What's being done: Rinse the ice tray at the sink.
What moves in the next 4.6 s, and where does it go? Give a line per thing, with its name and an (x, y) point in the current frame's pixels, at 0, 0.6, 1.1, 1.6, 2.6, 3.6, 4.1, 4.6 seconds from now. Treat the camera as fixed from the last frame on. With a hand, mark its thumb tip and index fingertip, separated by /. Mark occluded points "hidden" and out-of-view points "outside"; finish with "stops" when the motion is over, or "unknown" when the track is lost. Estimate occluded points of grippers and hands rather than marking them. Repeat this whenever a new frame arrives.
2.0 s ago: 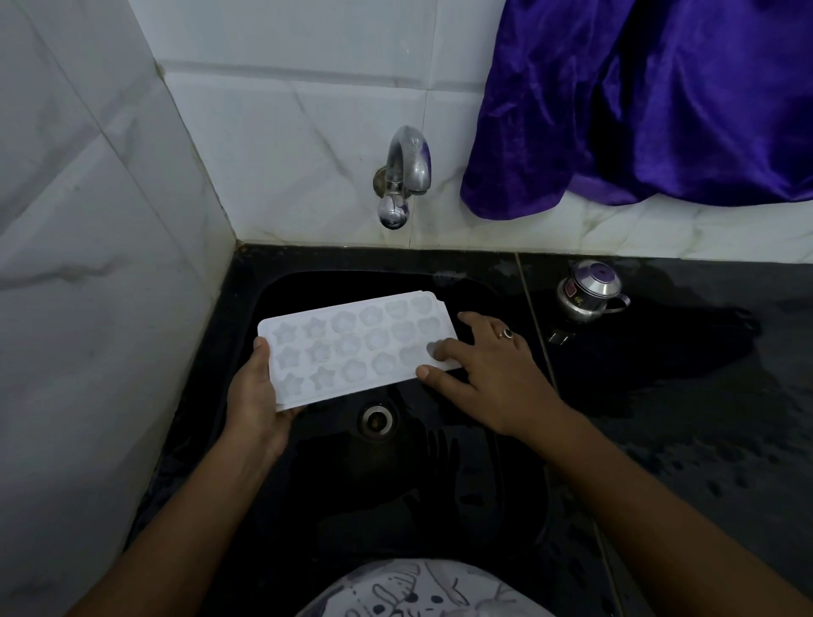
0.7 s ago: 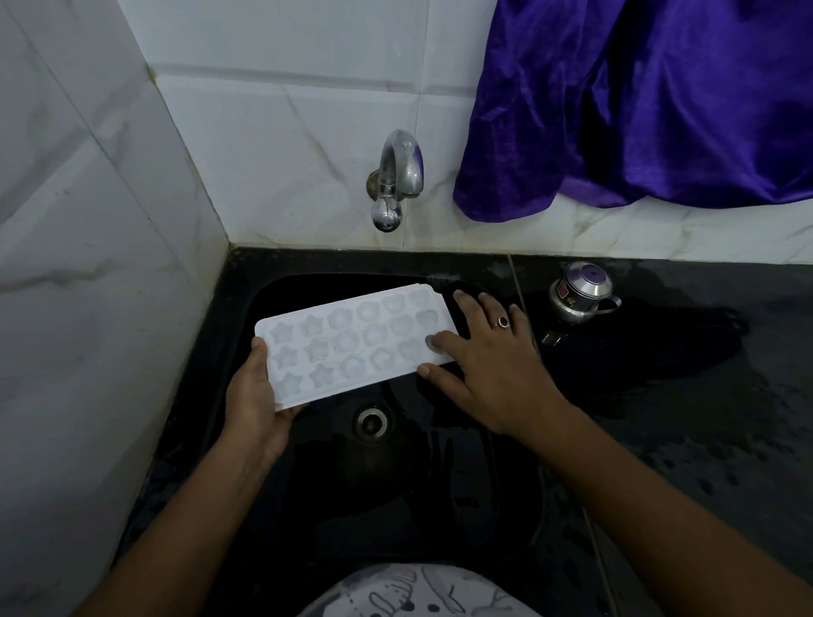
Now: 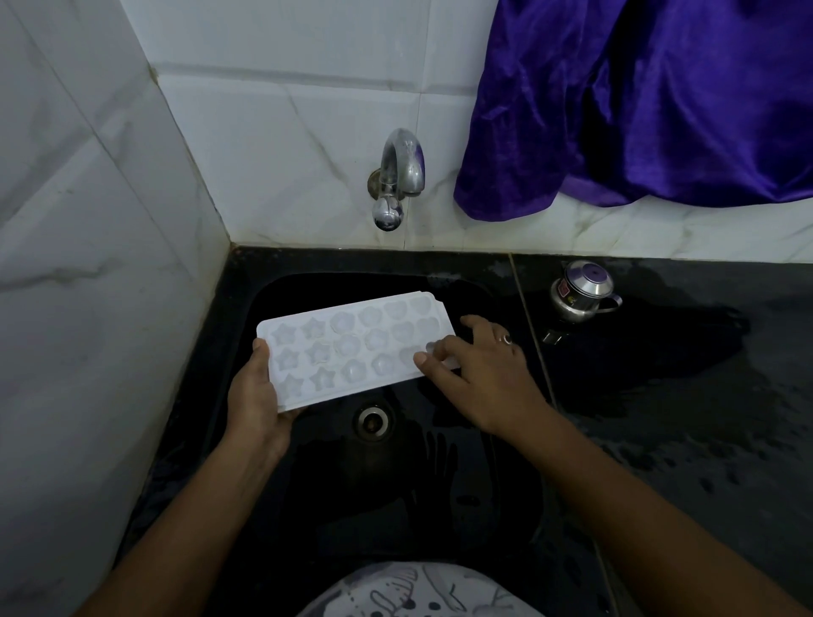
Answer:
right hand: (422, 356)/(430, 357) (436, 367)/(435, 339) (420, 365)/(447, 369) (421, 354)/(427, 357) (419, 375)/(428, 348) (396, 374)/(407, 354) (403, 384)/(414, 356) (409, 368)/(422, 356)

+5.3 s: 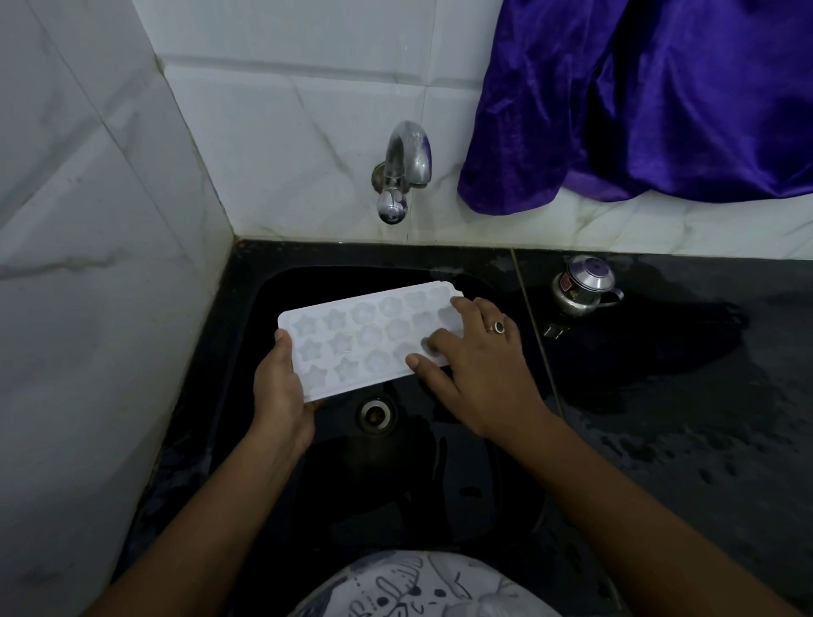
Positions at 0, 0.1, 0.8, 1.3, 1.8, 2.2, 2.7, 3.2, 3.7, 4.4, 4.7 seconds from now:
right hand: (417, 355)/(430, 346) (412, 366)/(423, 349) (385, 384)/(401, 360) (389, 379)/(402, 361) (384, 382)/(399, 367) (384, 386)/(398, 370) (389, 388)/(400, 366) (386, 383)/(402, 360) (379, 391)/(396, 373) (382, 394)/(404, 365) (370, 413)/(382, 375)

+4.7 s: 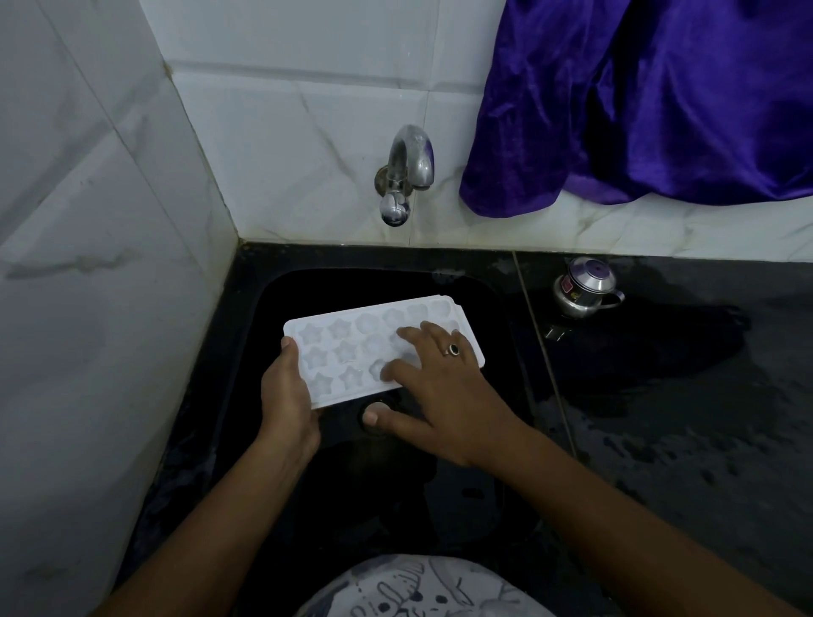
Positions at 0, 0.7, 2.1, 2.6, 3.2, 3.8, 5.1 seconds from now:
white ice tray: (382, 349) (390, 348) (424, 355) (415, 352) (413, 349) (413, 351) (426, 348)
left hand: (289, 338)/(325, 339) (295, 336)/(330, 335) (326, 362)/(360, 358) (319, 359)/(353, 355) (319, 358)/(354, 354) (318, 362)/(353, 357) (336, 356)/(369, 352)
right hand: (373, 411)/(385, 375) (374, 407)/(384, 374) (423, 407)/(420, 391) (417, 405)/(413, 383) (418, 401)/(412, 381) (422, 404)/(414, 379) (430, 393)/(427, 375)

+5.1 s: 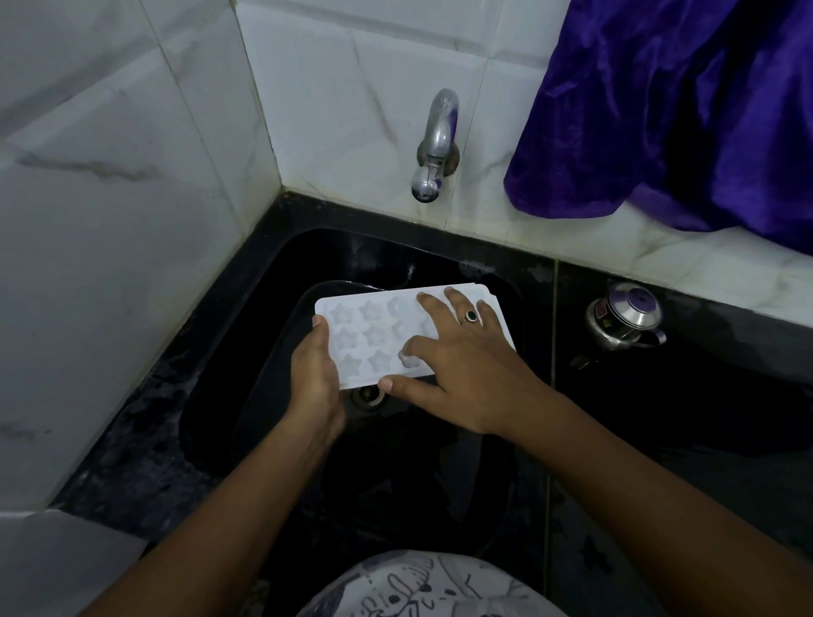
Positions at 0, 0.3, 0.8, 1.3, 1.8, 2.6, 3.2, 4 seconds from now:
right hand: (387, 378)/(403, 361) (376, 384)/(399, 370) (381, 389)/(396, 361) (365, 391)/(380, 362) (361, 372)/(373, 361) (371, 386)/(380, 360) (376, 376)/(399, 361) (381, 376)/(380, 358)

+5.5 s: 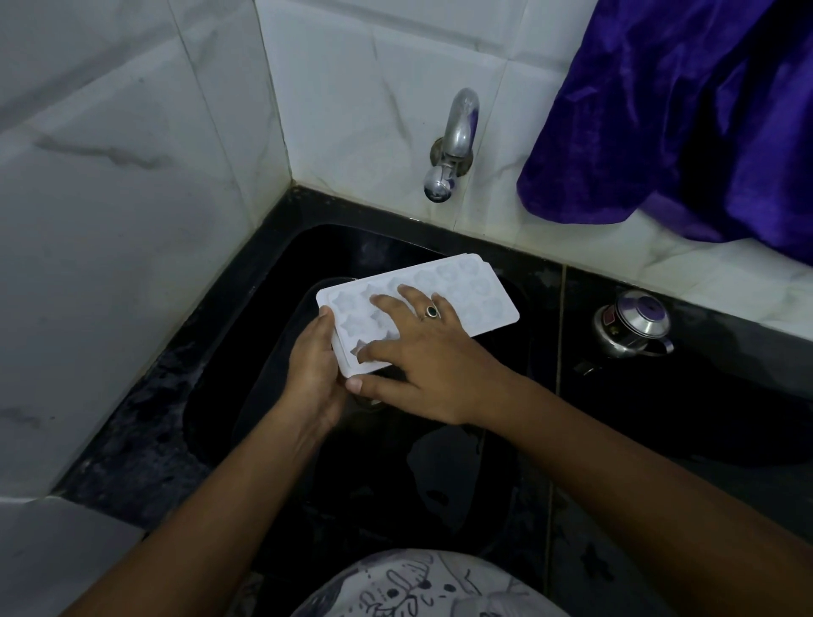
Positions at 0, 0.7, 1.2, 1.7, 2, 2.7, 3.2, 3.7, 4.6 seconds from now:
white ice tray: (418, 313) (417, 315) (420, 308) (424, 320) (420, 308) (416, 307) (419, 320) (389, 343) (411, 306)
left hand: (325, 308)/(362, 311) (331, 307)/(370, 309) (329, 302)/(365, 305) (334, 308)/(366, 310) (332, 302)/(363, 302) (329, 305)/(361, 305) (330, 316)/(364, 317) (296, 326)/(323, 330) (304, 258)/(356, 281)
right hand: (354, 380)/(357, 356) (350, 332)/(362, 383) (346, 359)/(353, 359) (364, 378)/(364, 359) (357, 372)/(372, 352) (352, 378)/(370, 351) (345, 371)/(362, 379) (472, 370)/(459, 327) (505, 291)/(490, 303)

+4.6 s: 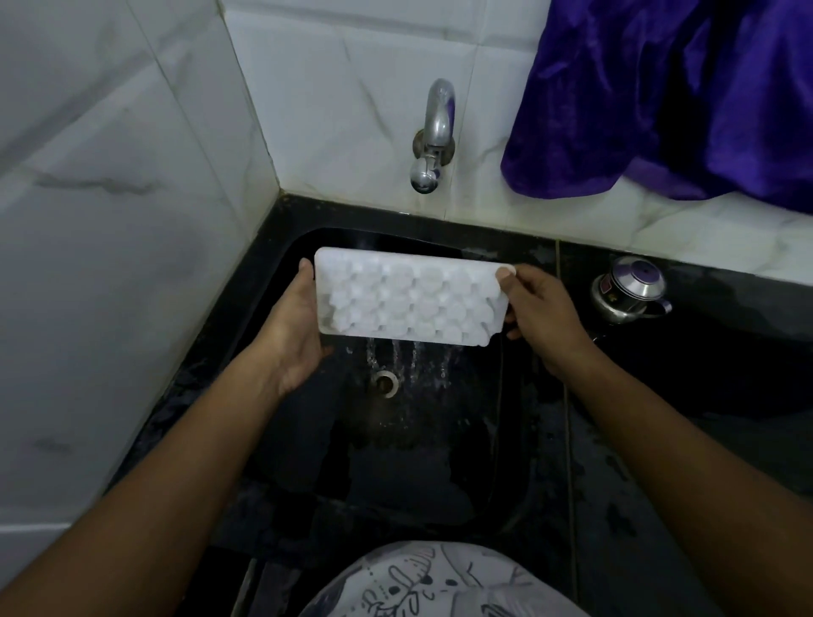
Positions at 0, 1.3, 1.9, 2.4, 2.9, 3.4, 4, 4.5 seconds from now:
white ice tray: (412, 296) (353, 297) (376, 289) (387, 289) (395, 282) (445, 284) (426, 290) (399, 278)
left hand: (304, 263)/(356, 279) (271, 281)/(294, 284) (292, 274)/(316, 276) (304, 271)/(327, 274) (316, 267)/(339, 270) (358, 255)/(396, 264) (358, 253)/(398, 273) (365, 239)/(396, 262)
right hand: (501, 271)/(488, 284) (434, 174)/(439, 194) (420, 163)/(422, 174) (429, 165)/(428, 188) (460, 217)/(455, 235) (517, 272)/(505, 277) (410, 251)/(456, 239) (372, 267)/(402, 264)

